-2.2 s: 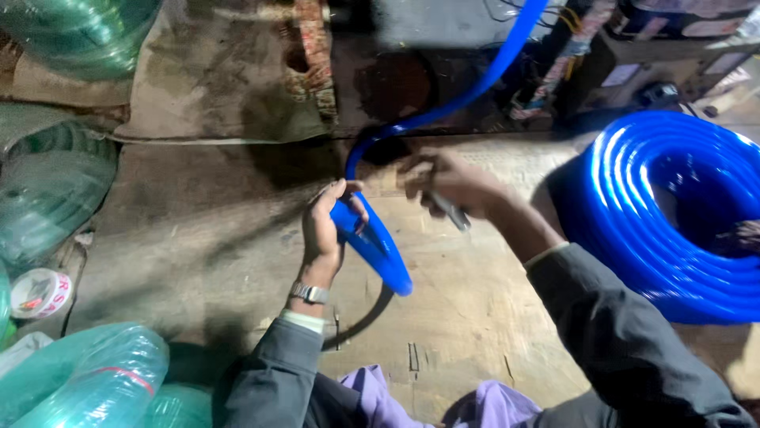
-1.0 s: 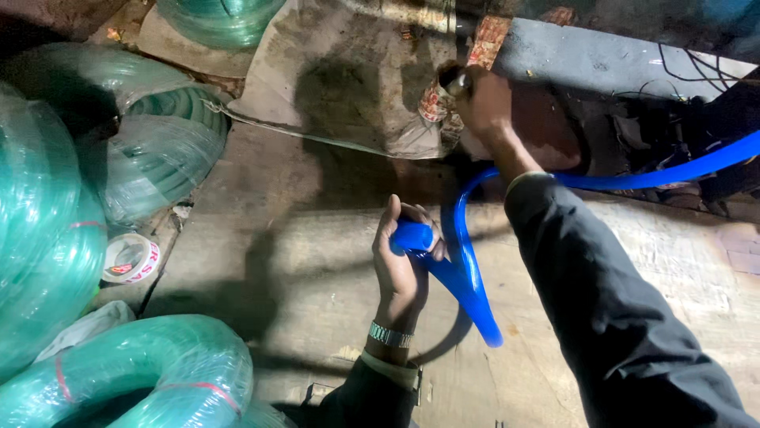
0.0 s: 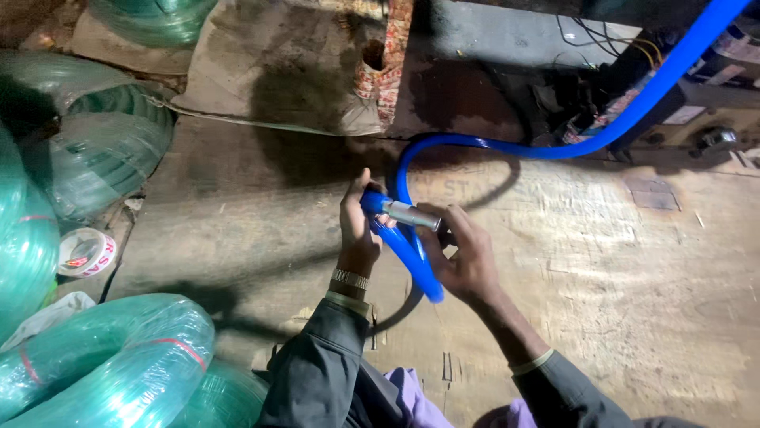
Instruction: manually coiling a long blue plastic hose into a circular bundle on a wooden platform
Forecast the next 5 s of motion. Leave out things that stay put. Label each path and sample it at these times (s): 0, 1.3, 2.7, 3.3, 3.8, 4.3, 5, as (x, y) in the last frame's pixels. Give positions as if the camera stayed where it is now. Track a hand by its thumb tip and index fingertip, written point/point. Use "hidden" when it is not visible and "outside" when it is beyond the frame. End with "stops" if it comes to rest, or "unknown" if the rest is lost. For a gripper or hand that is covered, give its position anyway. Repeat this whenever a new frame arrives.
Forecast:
long blue plastic hose: (406, 178) (439, 147) (500, 143) (498, 142) (530, 149) (609, 169) (559, 163)
silver metal hose connector: (412, 215) (445, 237) (487, 249) (487, 246) (511, 258) (623, 287) (546, 315)
left hand: (365, 170)/(384, 193) (384, 183)/(408, 205) (437, 197)/(447, 223) (437, 196)/(447, 220) (467, 206)/(473, 233) (693, 242)/(634, 256) (543, 268)/(543, 275)
right hand: (420, 226)/(419, 202) (457, 254)/(466, 226) (502, 248)/(484, 253) (503, 243)/(489, 246) (517, 254)/(506, 252) (638, 283)/(609, 276) (552, 295)/(534, 306)

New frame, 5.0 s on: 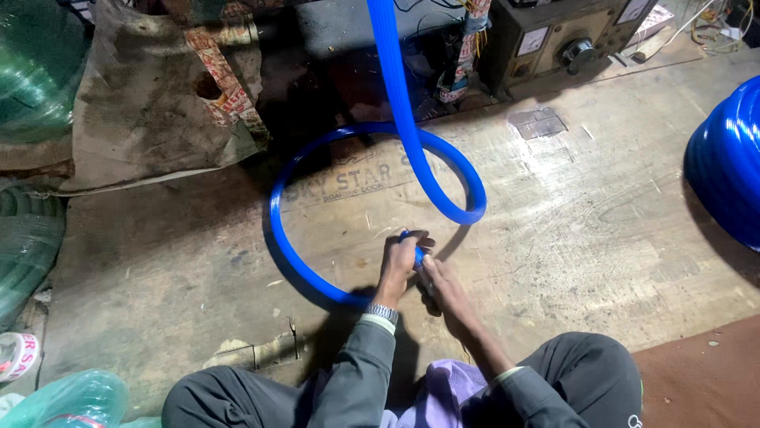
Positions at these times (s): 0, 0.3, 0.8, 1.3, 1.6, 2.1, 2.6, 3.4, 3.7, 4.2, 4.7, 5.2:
long blue plastic hose: (398, 131) (393, 131) (383, 144) (370, 147) (367, 155) (367, 188) (359, 197) (335, 266) (327, 267) (356, 247) (333, 244) (337, 260)
left hand: (424, 232)/(430, 238) (420, 227)/(420, 234) (412, 220)/(416, 225) (415, 266)/(413, 229) (424, 258)/(426, 233) (440, 235)/(429, 240) (437, 248)/(427, 248) (422, 247)/(414, 230) (416, 249)/(405, 229) (405, 270)/(388, 246) (272, 277)/(261, 280) (313, 304)/(289, 294)
right hand: (424, 256)/(417, 271) (424, 255)/(428, 251) (415, 262)/(429, 260) (414, 241)/(429, 251) (423, 253)/(432, 256) (467, 264)/(474, 264) (517, 226)/(507, 219) (396, 239)/(403, 227) (408, 237)/(427, 232) (408, 241)/(430, 230) (402, 227)/(423, 215) (405, 231)/(422, 214)

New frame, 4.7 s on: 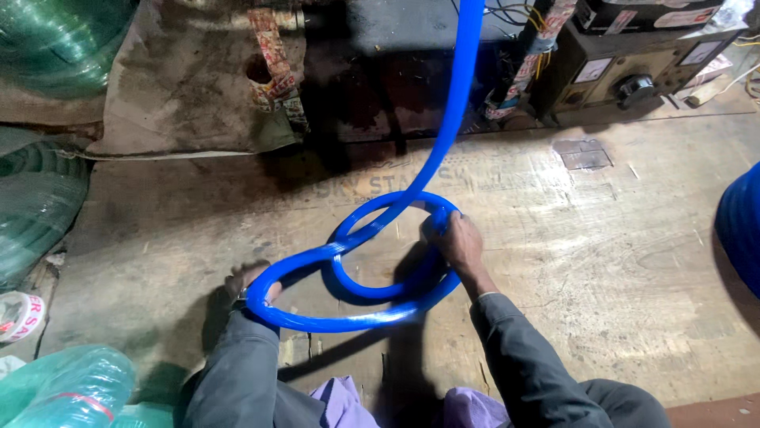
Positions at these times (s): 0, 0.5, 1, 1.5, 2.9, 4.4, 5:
long blue plastic hose: (356, 240) (359, 256) (361, 280) (390, 292) (385, 288) (390, 294) (407, 298)
left hand: (290, 264)/(278, 265) (332, 297)/(306, 283) (323, 184)/(282, 164) (365, 236)/(353, 239) (350, 255)/(338, 252) (331, 211)/(320, 204) (364, 199)/(364, 194)
right hand: (430, 233)/(452, 224) (431, 237)/(450, 222) (461, 254)/(482, 247) (453, 255)/(476, 254) (447, 235)/(466, 224) (530, 104)/(559, 51) (469, 289)/(487, 266)

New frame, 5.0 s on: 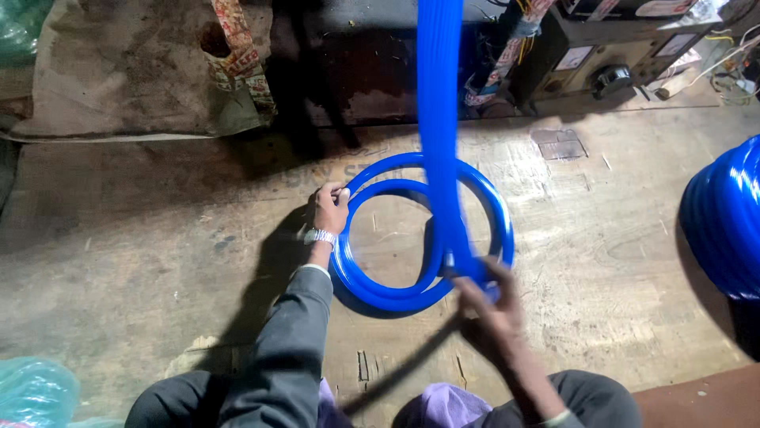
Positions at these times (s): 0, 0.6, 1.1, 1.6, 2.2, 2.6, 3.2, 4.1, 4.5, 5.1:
long blue plastic hose: (392, 297) (394, 249) (376, 279) (398, 305) stops
left hand: (345, 190)/(344, 185) (417, 271)/(414, 279) (419, 281)/(428, 290) (350, 261)/(356, 283) (336, 253)/(325, 256) (338, 253)/(323, 251) (326, 246)/(302, 244) (326, 236)/(309, 218) stops
right hand: (459, 292)/(478, 266) (446, 237)/(438, 240) (487, 226)/(481, 199) (472, 275)/(481, 246) (459, 268)/(478, 247) (464, 264)/(477, 245) (465, 266)/(478, 244) (468, 259)/(476, 242) (469, 248)/(479, 234) (473, 253)/(477, 239)

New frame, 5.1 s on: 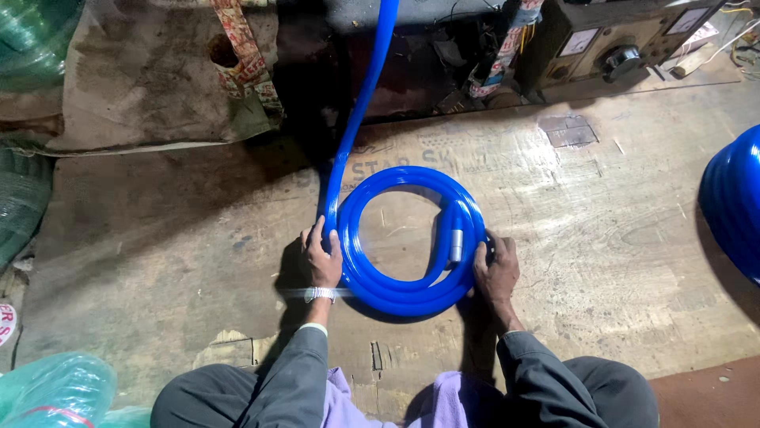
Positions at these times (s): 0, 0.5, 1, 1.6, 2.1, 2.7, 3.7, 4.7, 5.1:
right hand: (480, 243)/(484, 230) (477, 244)/(484, 230) (470, 217)/(476, 200) outside (471, 117)/(482, 102) (489, 153)/(495, 133) (495, 174)/(504, 159) (492, 189)/(506, 179) (501, 184)/(512, 169)

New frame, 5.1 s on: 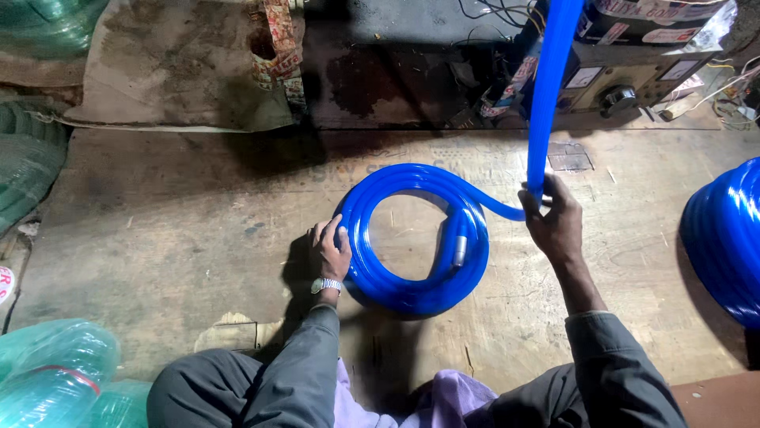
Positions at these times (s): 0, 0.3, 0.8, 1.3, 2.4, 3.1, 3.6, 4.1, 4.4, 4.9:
long blue plastic hose: (408, 295) (410, 295) (414, 296) (417, 296) (444, 306) (442, 307) (437, 306) (440, 309) (439, 312) (438, 316)
left hand: (341, 227)/(342, 212) (343, 227)/(343, 212) (344, 232)/(343, 215) (349, 240)/(337, 219) (495, 191)/(486, 174) (437, 257)/(461, 258) (407, 274)/(433, 287) (411, 291)/(432, 307) (403, 292)/(432, 313) (435, 310)/(422, 304)
right hand: (517, 191)/(527, 178) (519, 228)/(534, 217) (509, 251)/(524, 243) (498, 259)/(511, 247) (478, 293)/(483, 276) (484, 314)/(485, 287) (482, 304)/(484, 289) (475, 291)/(504, 272) (474, 294)/(501, 272) (482, 295)/(507, 276)

